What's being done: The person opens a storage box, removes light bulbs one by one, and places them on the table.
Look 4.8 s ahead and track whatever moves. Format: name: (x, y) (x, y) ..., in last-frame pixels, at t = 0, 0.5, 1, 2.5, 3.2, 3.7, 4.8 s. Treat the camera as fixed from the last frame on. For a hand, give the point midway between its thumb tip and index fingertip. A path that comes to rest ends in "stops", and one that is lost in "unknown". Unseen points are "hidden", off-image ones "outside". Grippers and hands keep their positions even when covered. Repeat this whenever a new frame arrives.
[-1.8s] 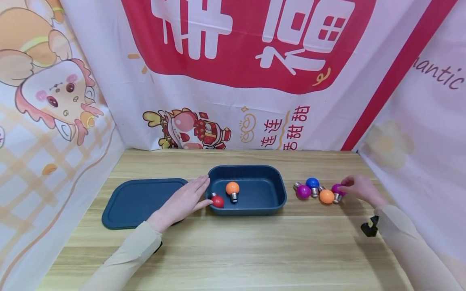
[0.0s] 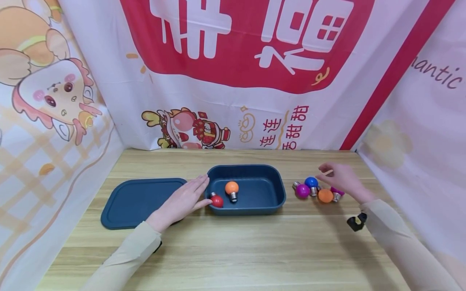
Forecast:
orange light bulb: (232, 189) (232, 189) (232, 189) (232, 189) (230, 190) (231, 189) (259, 181)
right hand: (313, 174) (293, 176) (269, 180) (231, 182) (226, 186) (227, 186) (255, 180)

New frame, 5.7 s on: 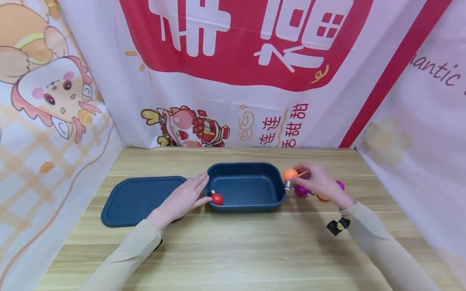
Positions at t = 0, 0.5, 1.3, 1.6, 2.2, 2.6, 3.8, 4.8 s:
orange light bulb: (290, 177) (315, 179) (339, 191) (345, 195) (350, 200) stops
right hand: (287, 175) (311, 179) (334, 190) (342, 195) (347, 199) (345, 199) (348, 197) (331, 182)

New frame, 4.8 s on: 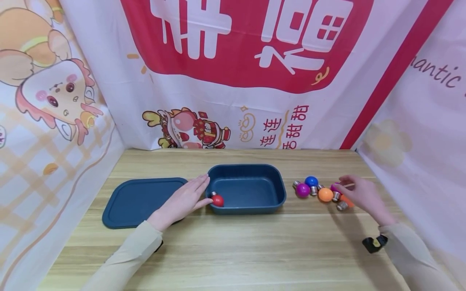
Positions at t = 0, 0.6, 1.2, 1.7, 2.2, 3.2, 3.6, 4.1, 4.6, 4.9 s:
right hand: (331, 184) (310, 179) (289, 177) (271, 180) (253, 186) (227, 193) (220, 194) (215, 197) (213, 201) (214, 201)

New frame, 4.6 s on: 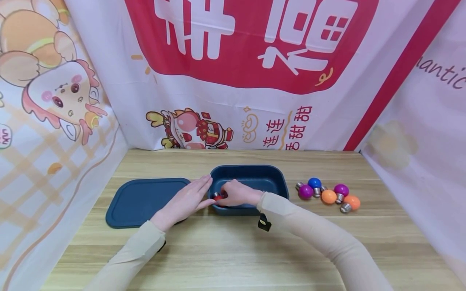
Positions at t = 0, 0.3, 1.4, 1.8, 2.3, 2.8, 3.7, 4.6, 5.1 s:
red light bulb: (220, 199) (220, 199) (231, 196) (240, 192) (259, 188) (279, 185) (312, 195) (321, 208) (319, 208)
right hand: (216, 201) (217, 202) (227, 196) (237, 192) (256, 189) (275, 186) (307, 197) (319, 210) (316, 209)

